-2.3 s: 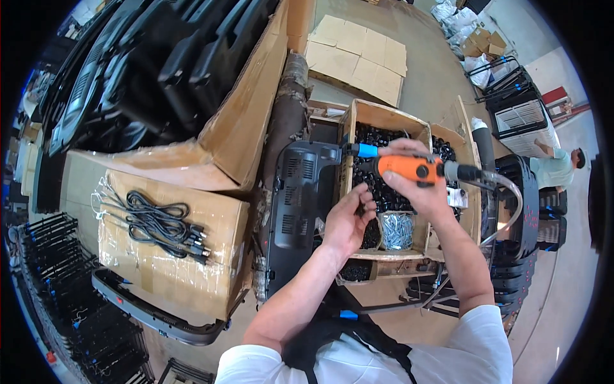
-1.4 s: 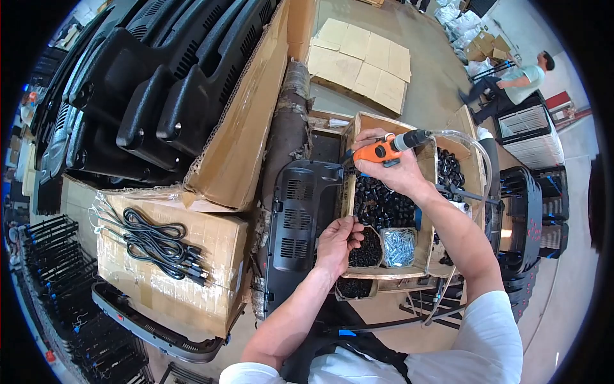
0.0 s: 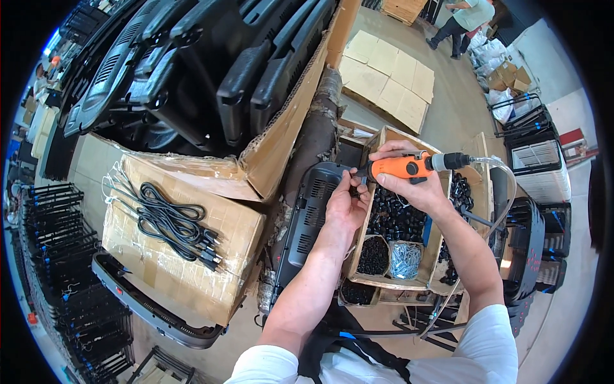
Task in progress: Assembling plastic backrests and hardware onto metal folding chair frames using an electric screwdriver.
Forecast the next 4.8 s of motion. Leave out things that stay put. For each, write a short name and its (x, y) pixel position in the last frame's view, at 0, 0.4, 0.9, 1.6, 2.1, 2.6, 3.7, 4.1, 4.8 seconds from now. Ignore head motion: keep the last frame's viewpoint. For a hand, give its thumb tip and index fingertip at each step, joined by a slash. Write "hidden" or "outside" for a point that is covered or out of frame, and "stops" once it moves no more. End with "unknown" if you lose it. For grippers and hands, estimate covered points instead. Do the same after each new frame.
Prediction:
orange power screwdriver: (405, 167) (384, 148) (371, 148) (375, 178) (343, 172) (331, 168) outside (393, 308) (393, 296)
black metal frame with vented plastic cover: (312, 216) (312, 216) (312, 216) (312, 216) (312, 216) (312, 216) (296, 223) (287, 223) (300, 212)
handful of small black screws: (356, 192) (363, 213) (355, 229) (329, 203) (333, 205) (343, 266) hidden hidden hidden
left hand: (343, 170)/(353, 170) (356, 197)/(368, 194) (347, 210)/(357, 210) (313, 185)/(322, 187) (316, 191)/(327, 187) (338, 252)/(348, 250) (370, 320)/(360, 313) (366, 326)/(344, 323) (380, 330)/(370, 329)
right hand: (380, 179)/(381, 150) (361, 163)/(363, 137) (350, 165)/(349, 148) (348, 198)/(347, 162) (321, 188)/(321, 163) (310, 188)/(310, 169) (433, 383)/(446, 370) (398, 308)/(395, 305) (429, 185)/(432, 173)

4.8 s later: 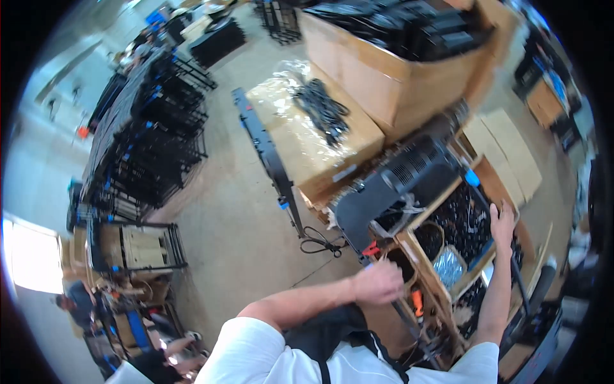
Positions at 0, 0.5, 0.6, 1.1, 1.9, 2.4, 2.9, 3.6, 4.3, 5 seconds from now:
black metal frame with vented plastic cover: (393, 182) (369, 184) (334, 167) (198, 140) (258, 150) (254, 159) stops
bare black metal frame with blue clips: hidden hidden hidden hidden hidden hidden outside outside outside (463, 265)
left hand: (401, 293)/(393, 287) (367, 279)/(374, 285) (337, 279)/(346, 285) (211, 187)/(218, 185) (247, 135)/(245, 133) (248, 193)/(248, 194) (304, 262)/(301, 261) outside outside/(353, 379) (353, 188)/(348, 193)
right hand: (496, 204)/(502, 202) (494, 187)/(499, 200) (504, 198)/(512, 206) (275, 268)/(281, 251) (288, 232)/(298, 235) (311, 316)/(316, 320) outside outside outside/(348, 379) outside

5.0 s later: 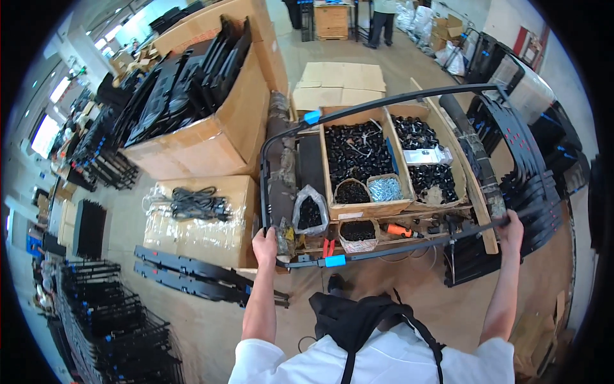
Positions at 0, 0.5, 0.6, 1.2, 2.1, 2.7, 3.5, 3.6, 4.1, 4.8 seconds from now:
bare black metal frame with blue clips: (389, 178) (387, 197) (382, 197) (422, 183) stops
black pneumatic drill: (451, 225) (457, 230) (455, 233) (462, 236) (532, 205) (527, 206) (529, 195) (527, 174) (486, 105) (480, 107)
left hand: (271, 229)/(272, 235) (262, 230)/(250, 228) (259, 229)/(245, 226) (416, 186)/(415, 184) (529, 201)/(529, 205) (525, 206)/(524, 210) (529, 198)/(527, 202) (526, 178)/(525, 183) (483, 101)/(483, 105) (478, 103)/(478, 108)
right hand: (510, 210)/(507, 215) (462, 237)/(461, 231) (454, 241)/(453, 238) (457, 245)/(461, 246) (520, 217)/(520, 229) (514, 220)/(514, 230) (516, 215)/(517, 221) (516, 194)/(517, 202) (481, 117)/(484, 123) (475, 121)/(477, 127)

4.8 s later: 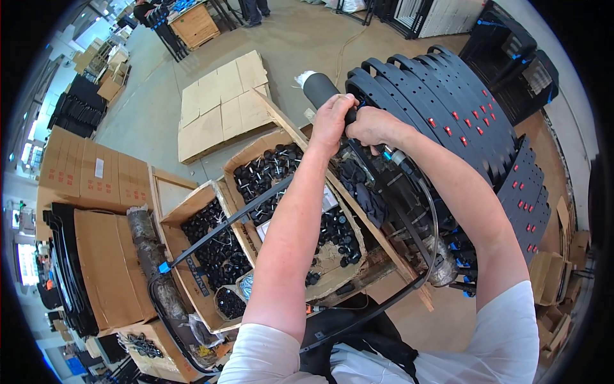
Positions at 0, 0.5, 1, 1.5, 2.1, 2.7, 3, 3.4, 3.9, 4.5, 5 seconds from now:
black pneumatic drill: (351, 115) (358, 113) (264, 172) (208, 206) (212, 208) (208, 208) (242, 275) (313, 365) (312, 366) (316, 362) (318, 363)
left hand: (350, 96)/(356, 101) (357, 93)/(364, 100) (257, 149)/(267, 153) (196, 189)/(205, 190) (200, 194)/(211, 193) (193, 193)/(207, 193) (227, 264)/(239, 264) (310, 361)/(318, 356) (310, 364)/(316, 358) (310, 362)/(316, 354) (313, 364)/(318, 360)
right hand: (355, 135)/(364, 142) (360, 135)/(366, 137) (270, 190)/(285, 187) (216, 223)/(230, 220) (220, 225)/(237, 222) (220, 223)/(226, 222) (253, 290)/(273, 287) (316, 375)/(336, 372) (316, 378)/(330, 369) (321, 369)/(328, 356) (318, 373)/(326, 356)

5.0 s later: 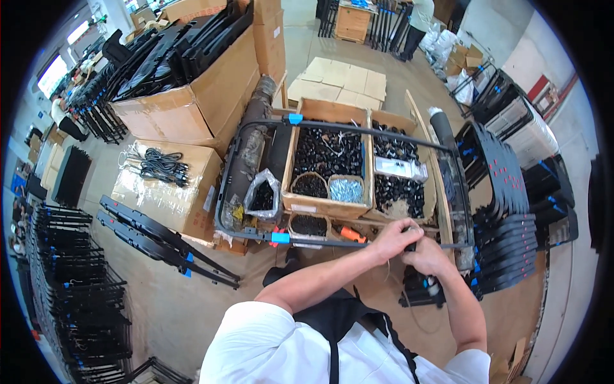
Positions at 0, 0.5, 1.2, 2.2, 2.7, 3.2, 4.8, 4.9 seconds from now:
black pneumatic drill: (411, 242) (330, 194) (290, 172) (293, 168) (291, 167) (290, 169) (304, 165) (304, 165)
left hand: (419, 230)/(418, 233) (324, 175)/(330, 194) (286, 155)/(290, 167) (290, 149)/(283, 161) (293, 148)/(280, 158) (292, 153)/(279, 160) (305, 150)/(290, 153) (305, 149)/(290, 153)
right hand: (402, 257)/(407, 249) (339, 205)/(340, 184) (296, 181)/(297, 160) (298, 179)/(299, 153) (296, 176)/(294, 160) (296, 180)/(293, 163) (310, 179)/(311, 156) (310, 179)/(311, 157)

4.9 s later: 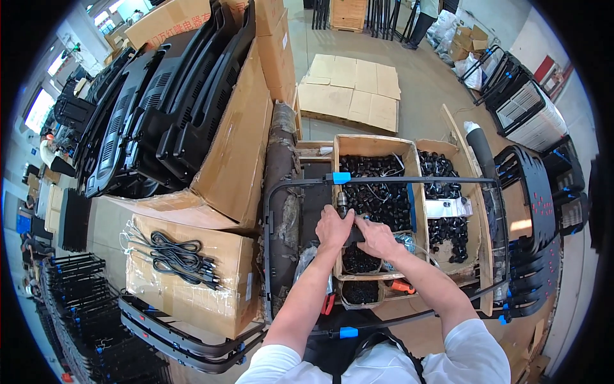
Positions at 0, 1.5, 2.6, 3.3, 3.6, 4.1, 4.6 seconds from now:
black pneumatic drill: (352, 230) (340, 361) (337, 351) (333, 354) (331, 355) (339, 357) (339, 355)
left hand: (352, 211)/(333, 214) (335, 353)/(336, 352) (334, 335)/(329, 337) (332, 338)/(328, 337) (331, 341)/(328, 341) (339, 343)/(336, 344) (338, 340)/(335, 343)
right hand: (361, 245)/(359, 220) (355, 372)/(348, 358) (345, 363)/(347, 343) (344, 362)/(340, 354) (341, 364)/(339, 354) (351, 365)/(350, 353) (351, 364)/(353, 350)

